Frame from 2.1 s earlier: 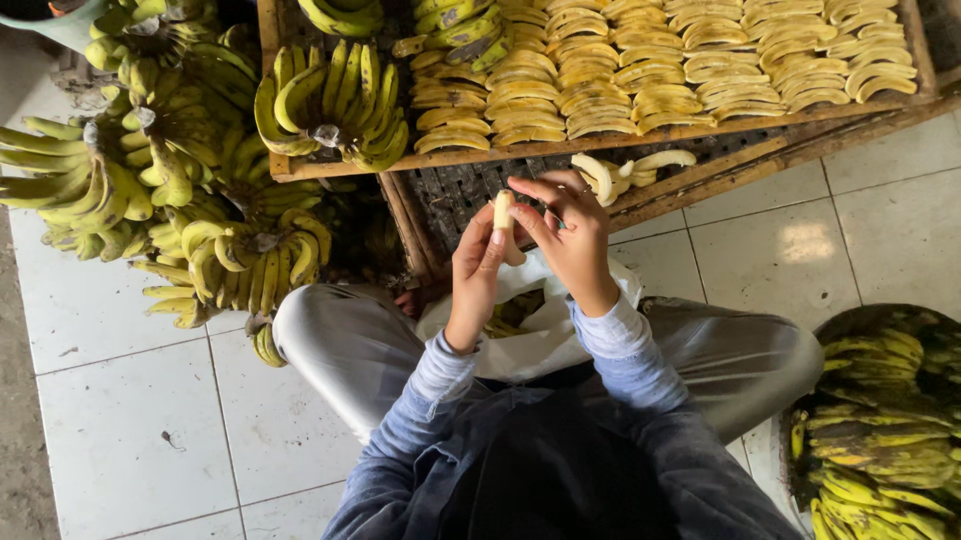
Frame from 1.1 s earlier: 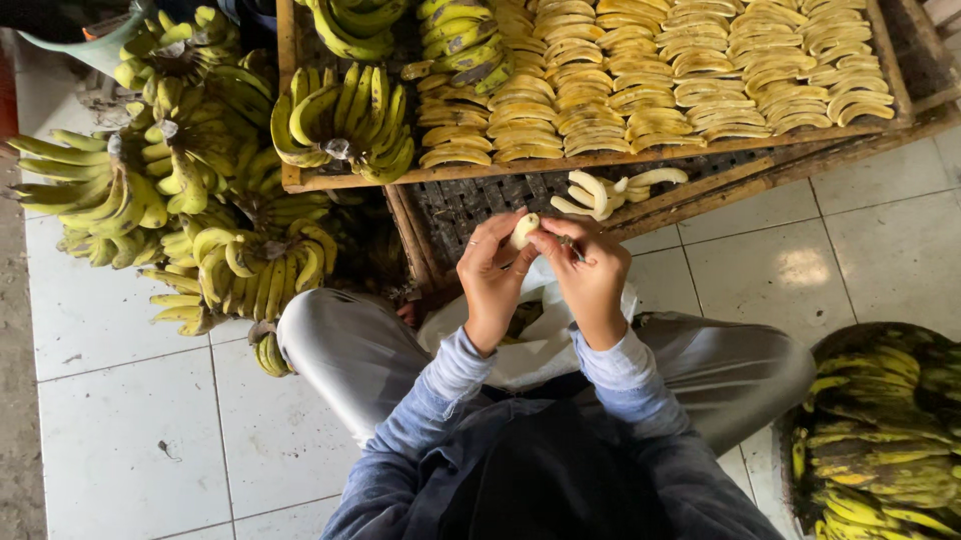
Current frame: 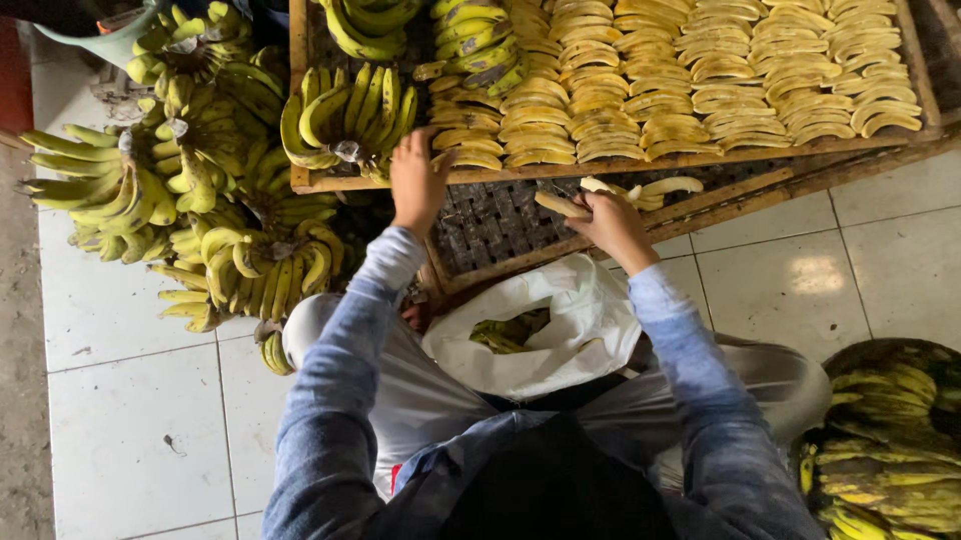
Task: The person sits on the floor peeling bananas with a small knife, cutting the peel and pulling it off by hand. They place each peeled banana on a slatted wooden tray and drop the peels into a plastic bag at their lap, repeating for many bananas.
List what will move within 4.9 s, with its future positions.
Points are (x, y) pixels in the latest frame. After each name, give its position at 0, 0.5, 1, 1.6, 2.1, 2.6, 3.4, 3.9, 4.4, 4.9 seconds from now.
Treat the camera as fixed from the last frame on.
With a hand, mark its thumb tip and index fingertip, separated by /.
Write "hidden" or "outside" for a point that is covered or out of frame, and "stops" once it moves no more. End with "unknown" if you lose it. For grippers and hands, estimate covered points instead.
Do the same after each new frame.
small knife with teal handle: (583, 207) (616, 217) (600, 233) (565, 270) (578, 252) (575, 271) (570, 303) (565, 296) (562, 282) (570, 261)
banana: hidden hidden (467, 208) (523, 284) (523, 283) (500, 247) (543, 270) (525, 255) (515, 255) (512, 252)
left hand: (461, 149)/(430, 121) (399, 180)/(405, 157) (461, 214)/(465, 202) (514, 273)/(525, 265) (517, 277)/(534, 255) (478, 245)/(496, 224) (502, 241)/(540, 249) (499, 249)/(522, 221) (505, 261)/(510, 226) (534, 275)/(510, 228)
right hand: (566, 220)/(579, 200) (565, 217)/(570, 196) (562, 212)/(567, 170) (554, 279)/(573, 243) (589, 244)/(575, 253) (555, 309)/(554, 290) (567, 306)/(570, 275) (561, 300)/(569, 271) (553, 283)/(563, 261) (555, 278)/(560, 254)

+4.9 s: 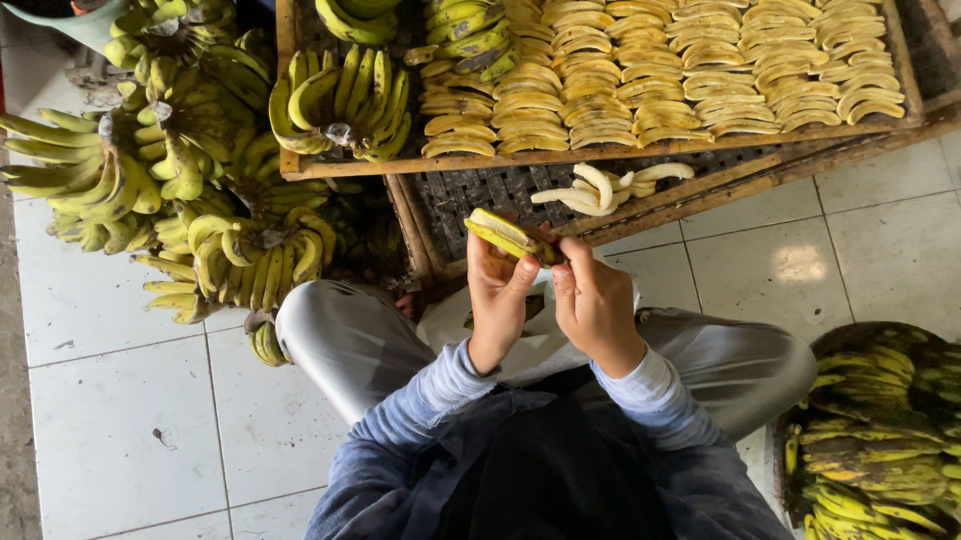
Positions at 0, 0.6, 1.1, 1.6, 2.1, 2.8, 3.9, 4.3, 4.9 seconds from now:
small knife with teal handle: (568, 246) (575, 225) (584, 251) (605, 264) (580, 284) hidden (603, 265) (618, 281) (580, 264)
banana: (510, 237) (533, 195) (534, 198) (540, 207) (512, 189) (518, 206) (529, 244) (524, 201) (534, 225)
left hand: (533, 260)/(507, 213) (538, 216)/(548, 179) (525, 210)/(542, 177) (523, 191)/(555, 170) (502, 169)/(532, 163) (522, 188)/(553, 202) (533, 230)/(563, 231) (528, 210)/(544, 191) (535, 217)/(550, 215)
right hand: (554, 262)/(559, 239) (581, 210)/(570, 227) (583, 207)/(569, 233) (626, 208)/(595, 236) (566, 299)/(566, 293) (548, 232)/(556, 224) (563, 246)/(573, 238) (586, 254)/(598, 252) (561, 263)/(565, 260)

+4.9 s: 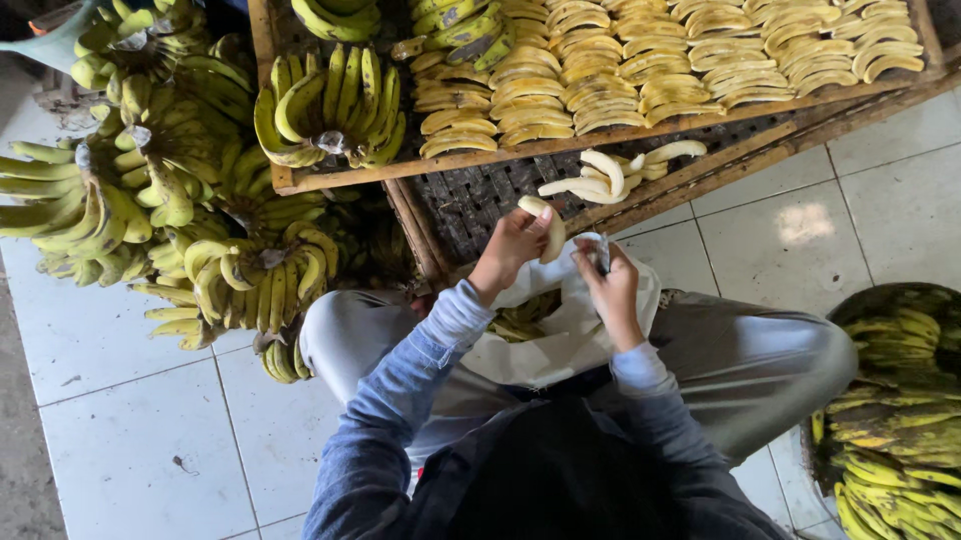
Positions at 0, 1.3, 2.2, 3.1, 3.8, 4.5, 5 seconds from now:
small knife with teal handle: (595, 255) (586, 204) (548, 213) (600, 302) (557, 272) (542, 237) (624, 271)
banana: (550, 224) (550, 198) stops
banana: hidden (349, 91) (528, 206) (477, 202) (508, 222) (516, 219) (503, 216)
left hand: (545, 211)/(559, 206) (379, 92)/(383, 59) (525, 219)/(523, 192) (452, 208)/(450, 159) (483, 184)/(528, 186) (506, 199)/(533, 170) (507, 191)/(520, 175)
right hand: (575, 256)/(578, 252) (580, 208)/(586, 204) (546, 220)/(552, 184) (590, 267)/(583, 279) (559, 272)/(548, 242) (556, 245)/(545, 225) (626, 276)/(612, 260)

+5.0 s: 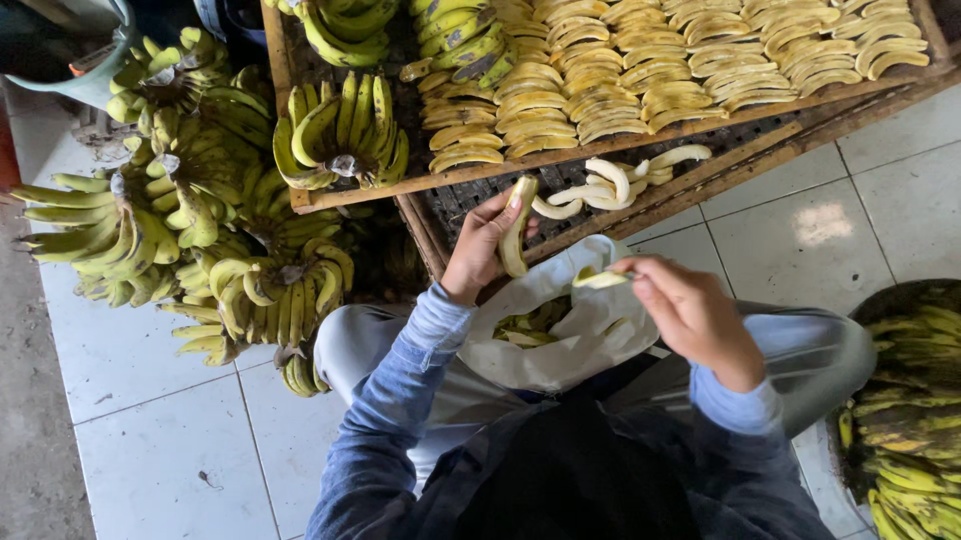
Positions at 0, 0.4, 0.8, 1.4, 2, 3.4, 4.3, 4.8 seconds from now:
small knife with teal handle: (634, 276) (610, 255) (596, 255) (606, 266) (623, 253) hidden (595, 237) (579, 240)
banana: (514, 228) (553, 242) (531, 243) (537, 214) (538, 216) (543, 229) stops
banana: hidden hidden (307, 128) (307, 128) (307, 128) (322, 127) (556, 216) (561, 229)
left hand: (516, 203)/(528, 187) (550, 239)/(565, 225) (524, 230)/(536, 218) (539, 211)/(544, 195) (522, 207)/(542, 190) (317, 135)/(289, 111) (553, 239)/(546, 210) (557, 250)/(556, 220)
right hand: (636, 281)/(621, 266) (565, 243)/(573, 219) (569, 232)/(563, 225) (578, 268)/(592, 232) (582, 225)/(590, 218) (550, 291)/(551, 285) (593, 241)/(598, 200) (577, 241)/(586, 216)

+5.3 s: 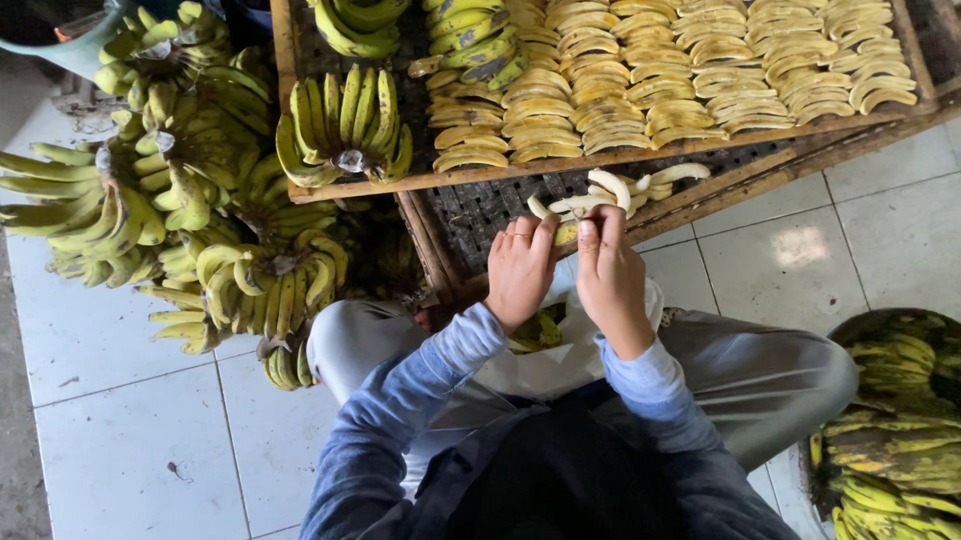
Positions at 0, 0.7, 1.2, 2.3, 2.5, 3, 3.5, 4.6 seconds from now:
small knife with teal handle: (593, 272) (603, 293) (584, 275) (701, 262) (620, 288) (581, 239) hidden (602, 323)
banana: (565, 234) (539, 268) (515, 212) (525, 224) (537, 223) (546, 229) (555, 212) (517, 197)
left hand: (554, 244)/(556, 214) (543, 269)/(532, 244) (501, 197)/(504, 171) (522, 201)/(533, 199) (524, 209)/(535, 204) (519, 210)/(548, 211) (554, 225)/(537, 198) (288, 137)/(261, 154)
right hand: (586, 225)/(590, 217) (600, 251)/(593, 281) (561, 273)/(577, 253) (668, 234)/(663, 233) (593, 299)/(597, 267) (564, 228)/(563, 228) (574, 220)/(576, 222) (547, 326)/(551, 311)

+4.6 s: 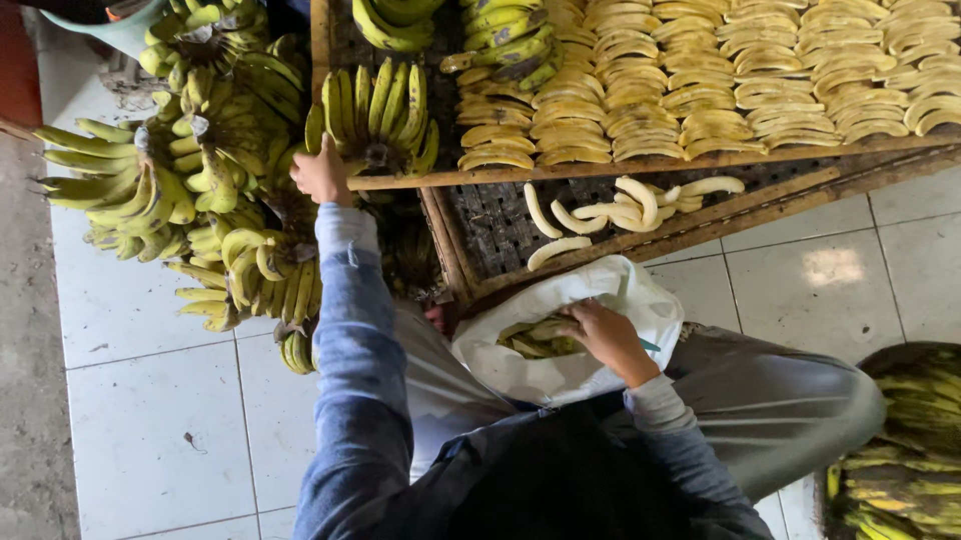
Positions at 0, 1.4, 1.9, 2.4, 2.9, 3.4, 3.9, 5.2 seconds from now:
small knife with teal handle: (619, 333) (621, 235) (645, 246) (611, 250) (578, 255) (591, 241) (645, 292) hidden
banana: (314, 135) (566, 222) (558, 248) (509, 201) (541, 202) (538, 194) (517, 183) (494, 207)
left hand: (319, 126)/(292, 141) (577, 251)/(556, 204) (573, 249)/(580, 227) (504, 191)/(524, 173) (524, 194)/(553, 180) (522, 187)/(547, 182) (525, 188)/(521, 160) (494, 196)/(494, 193)
right hand: (562, 332)/(567, 316) (581, 219)/(602, 200) (644, 206)/(627, 228) (584, 328)/(600, 340) (555, 241)/(564, 230) (576, 215)/(571, 219) (612, 284)/(613, 270) (580, 320)/(571, 312)

